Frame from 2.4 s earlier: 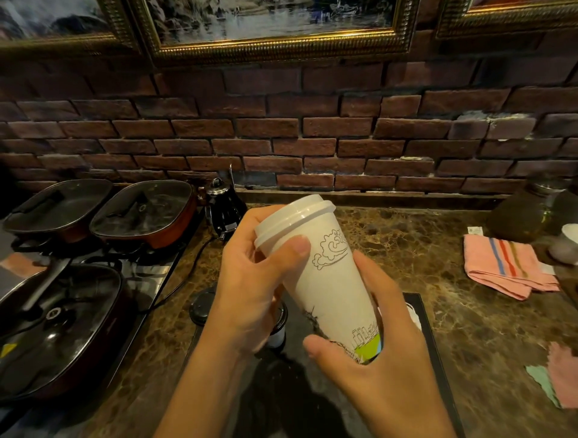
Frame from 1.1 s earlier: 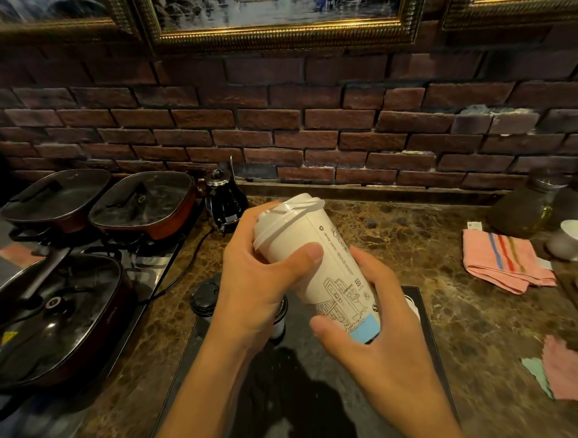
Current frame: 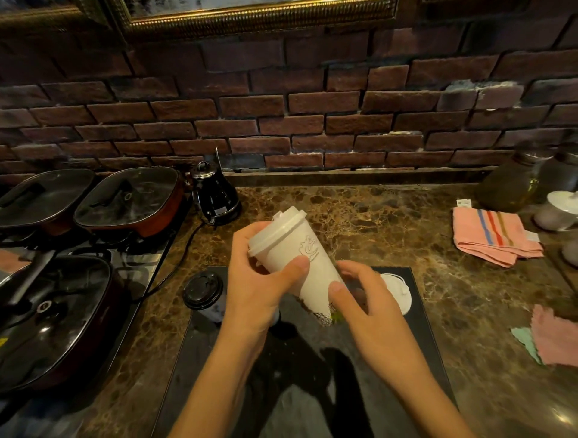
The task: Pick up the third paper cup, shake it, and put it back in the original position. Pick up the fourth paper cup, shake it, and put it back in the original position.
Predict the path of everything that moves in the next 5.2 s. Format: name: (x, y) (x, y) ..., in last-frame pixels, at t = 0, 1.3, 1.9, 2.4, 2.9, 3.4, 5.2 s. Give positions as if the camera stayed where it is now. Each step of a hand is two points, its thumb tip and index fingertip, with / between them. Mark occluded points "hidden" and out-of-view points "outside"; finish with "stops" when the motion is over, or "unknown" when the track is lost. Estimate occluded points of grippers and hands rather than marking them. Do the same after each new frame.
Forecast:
tall paper cup with white lid: (298, 264) (324, 298) stops
tall paper cup with white lid: (395, 294) (395, 294) (395, 294) (395, 294) (395, 294) (411, 286) (434, 242)
left hand: (314, 263)/(274, 223) (313, 297)/(315, 287) (310, 299)/(314, 290) (307, 290)/(309, 299) (360, 310)/(347, 321) (408, 327)/(411, 281) (351, 197)/(381, 192)
right hand: (332, 280)/(331, 262) (335, 282)/(329, 281) (341, 289)/(330, 288) (349, 291)/(341, 295) (396, 356)/(404, 335) (372, 318)/(385, 300) (474, 226)/(430, 222)

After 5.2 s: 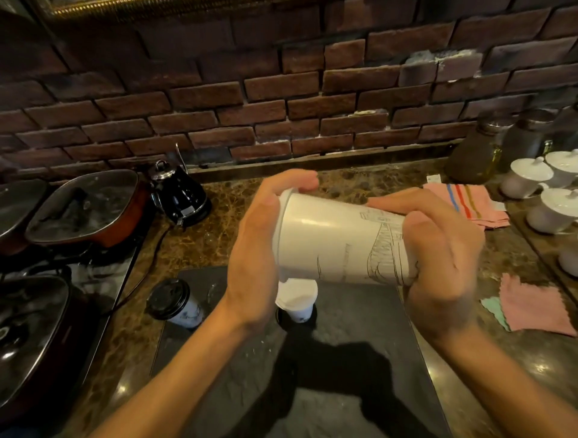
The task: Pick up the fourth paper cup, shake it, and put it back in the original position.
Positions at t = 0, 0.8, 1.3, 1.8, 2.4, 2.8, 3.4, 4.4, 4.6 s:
tall paper cup with white lid: (345, 242) (331, 245) (322, 246) (319, 250) (319, 255) (312, 248) (319, 253) stops

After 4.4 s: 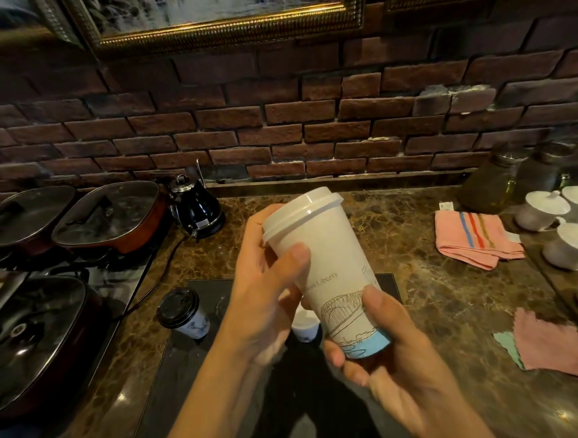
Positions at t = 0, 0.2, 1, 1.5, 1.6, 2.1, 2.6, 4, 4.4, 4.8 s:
tall paper cup with white lid: (329, 273) (326, 275) (330, 274) (327, 288) (330, 290) (328, 293) (332, 282) (381, 290) (382, 308) (375, 316)
left hand: (316, 257)/(299, 211) (314, 257)/(299, 215) (331, 269)/(304, 219) (317, 276)/(307, 227) (322, 279)/(310, 228) (327, 282)/(309, 231) (337, 279)/(311, 228) (404, 315)/(391, 279) (381, 314)/(363, 289) (370, 326)/(362, 303)
right hand: (371, 310)/(325, 286) (318, 316)/(331, 261) (318, 320)/(346, 257) (350, 324)/(331, 275) (360, 308)/(320, 285) (351, 324)/(331, 281) (340, 341)/(351, 282) (411, 295)/(405, 278) unknown

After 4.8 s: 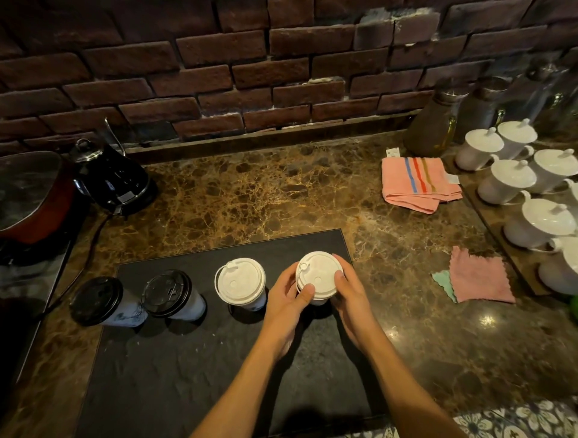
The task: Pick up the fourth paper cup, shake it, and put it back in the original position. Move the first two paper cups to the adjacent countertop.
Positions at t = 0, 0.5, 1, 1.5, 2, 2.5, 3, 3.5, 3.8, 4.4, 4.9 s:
paper cup with black lid: (108, 304) (108, 304) (108, 304) (108, 304) (108, 304) (108, 304) (107, 304) (102, 299) (65, 298) outside hidden
paper cup with black lid: (173, 297) (173, 297) (173, 297) (173, 297) (173, 297) (173, 297) (173, 295) (165, 291) (140, 278) outside hidden
left hand: (313, 288)/(305, 266) (313, 287)/(303, 271) (312, 282)/(295, 284) (229, 382)/(203, 360) (111, 375)/(69, 359) (122, 333)/(85, 312) (127, 317)/(96, 293) (122, 314)/(97, 291) (89, 314)/(58, 290) outside unknown
right hand: (331, 272)/(329, 258) (331, 271)/(326, 263) (346, 272)/(346, 258) (299, 368)/(307, 348) (175, 375)/(193, 340) (162, 333)/(206, 299) (153, 319)/(194, 284) (146, 316)/(186, 280) (125, 306)/(160, 269) outside unknown

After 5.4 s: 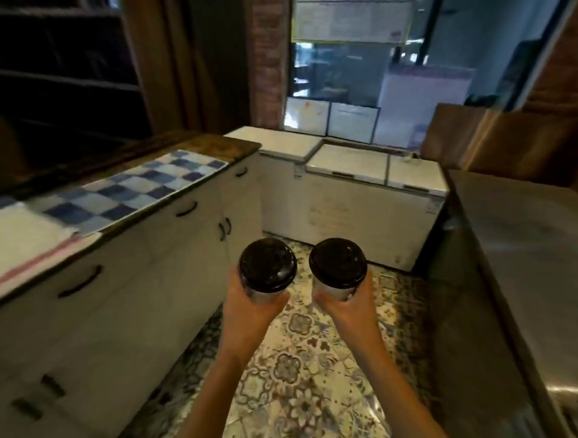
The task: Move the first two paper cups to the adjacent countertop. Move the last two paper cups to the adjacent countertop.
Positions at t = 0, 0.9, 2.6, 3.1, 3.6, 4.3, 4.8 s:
paper cup with black lid: (267, 270) outside hidden outside outside outside outside
paper cup with black lid: (338, 268) (12, 231) outside outside outside outside outside
left hand: (289, 292)/(258, 255) outside unknown
right hand: (311, 291)/(343, 255) outside/(18, 221) outside outside outside outside outside

